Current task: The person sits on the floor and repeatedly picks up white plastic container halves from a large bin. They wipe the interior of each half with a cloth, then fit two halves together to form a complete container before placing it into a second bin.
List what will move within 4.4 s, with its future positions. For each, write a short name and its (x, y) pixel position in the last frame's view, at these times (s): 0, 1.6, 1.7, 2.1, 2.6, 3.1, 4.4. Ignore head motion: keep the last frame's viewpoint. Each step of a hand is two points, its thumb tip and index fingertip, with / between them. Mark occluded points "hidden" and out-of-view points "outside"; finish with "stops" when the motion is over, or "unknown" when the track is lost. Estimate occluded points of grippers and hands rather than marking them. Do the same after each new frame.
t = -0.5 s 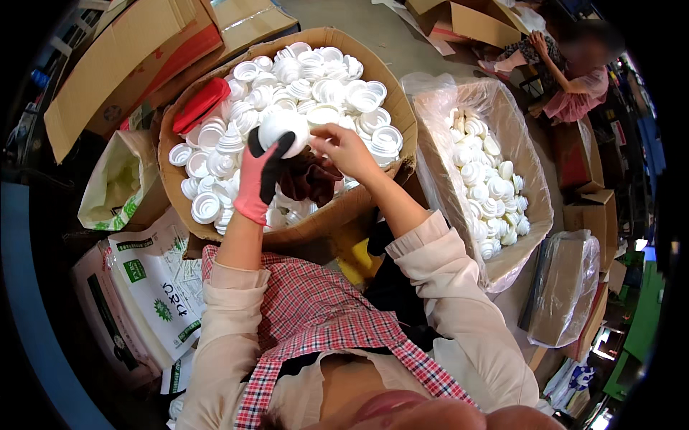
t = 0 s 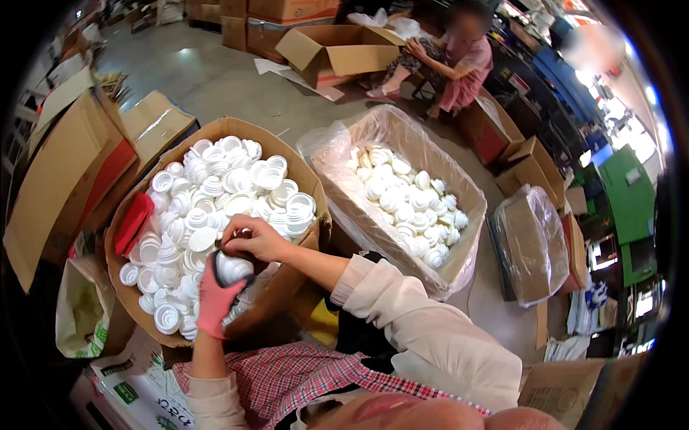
white round plastic container: (234, 268) (220, 231) (219, 229) (392, 169) hidden hidden hidden
dark brown cloth: (252, 256) (245, 270) (245, 270) (245, 270) (245, 270) (249, 272) (248, 278)
left hand: (242, 276)/(220, 248) (223, 246)/(214, 230) (221, 245)/(214, 230) (208, 246)/(211, 234) (216, 248)/(212, 238) (246, 277)/(237, 257) (173, 242)/(210, 217)
right hand: (230, 250)/(229, 245) (228, 245)/(227, 214) (228, 245)/(228, 215) (387, 170)/(397, 163) (409, 175)/(424, 175) (260, 208)/(250, 196) (294, 170)/(275, 157)

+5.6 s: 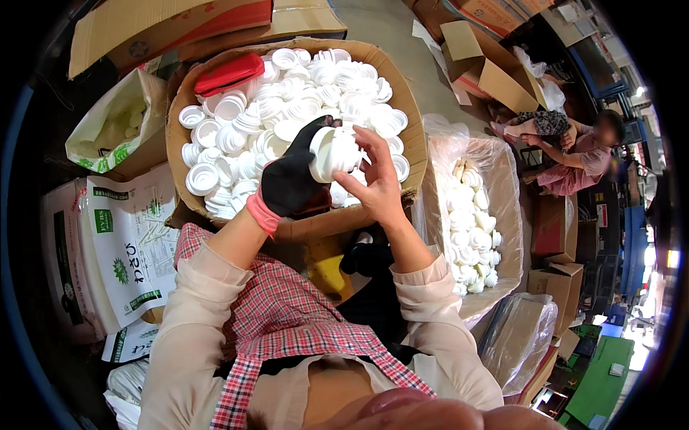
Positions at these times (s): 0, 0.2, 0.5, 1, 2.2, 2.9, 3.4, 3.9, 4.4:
flat white container half: (322, 155) (317, 157) (316, 158) (318, 157) (431, 151) hidden hidden hidden hidden
domed ridged white container half: (341, 154) (333, 157) (332, 159) (332, 158) (438, 156) hidden hidden hidden hidden
left hand: (322, 164)/(331, 125) (335, 169)/(333, 127) (305, 139)/(334, 129) (340, 178)/(335, 130) (306, 138)/(314, 132) (317, 155)/(321, 154) (334, 168)/(337, 163) (330, 174)/(334, 165) (334, 181)/(325, 187)
right hand: (336, 178)/(351, 134) (328, 181)/(346, 141) (325, 186)/(345, 144) (327, 185)/(341, 144) (431, 174)/(452, 161) (481, 256)/(488, 260) (351, 229)/(348, 211) (336, 209)/(333, 200) (396, 150)/(405, 136)

